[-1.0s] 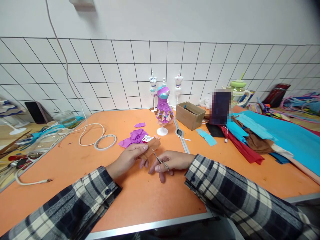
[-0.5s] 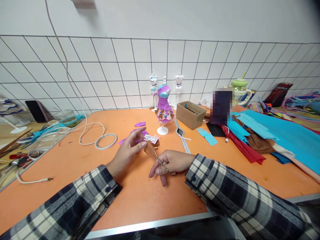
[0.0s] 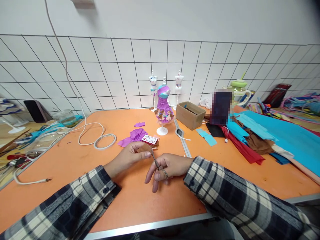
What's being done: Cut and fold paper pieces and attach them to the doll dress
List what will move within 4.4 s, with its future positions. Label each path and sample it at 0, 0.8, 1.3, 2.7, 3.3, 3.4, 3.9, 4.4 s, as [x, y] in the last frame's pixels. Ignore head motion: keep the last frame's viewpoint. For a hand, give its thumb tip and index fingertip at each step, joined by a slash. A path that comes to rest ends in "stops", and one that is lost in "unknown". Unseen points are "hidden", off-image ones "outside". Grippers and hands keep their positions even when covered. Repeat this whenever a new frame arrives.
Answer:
small brown paper piece: [151, 153] [151, 156] [150, 156] [151, 159] [151, 157] [151, 158] [152, 159] [152, 161]
left hand: [153, 154]/[152, 155] [153, 156]/[154, 157] [152, 156]/[152, 159] [153, 160]/[155, 162] [152, 157]/[155, 159] [152, 158]/[154, 160] [153, 160]/[153, 163] [154, 164]/[151, 170]
right hand: [152, 180]/[146, 184] [155, 184]/[137, 183] [151, 184]/[141, 186] [153, 189]/[139, 188] [152, 186]/[139, 186] [151, 186]/[139, 187] [151, 186]/[141, 187] [152, 191]/[142, 190]

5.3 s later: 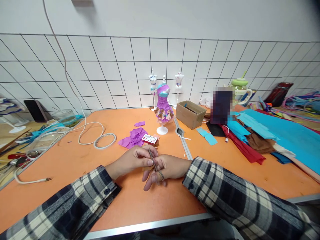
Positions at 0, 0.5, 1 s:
small metal scissors: [156, 167] [158, 161] [165, 142]
small brown paper piece: [153, 159] [150, 146] [151, 147]
left hand: [155, 163]/[152, 169] [149, 143]/[152, 148] [152, 145]/[152, 153]
right hand: [150, 183]/[143, 181] [154, 175]/[150, 169] [162, 150]/[164, 144]

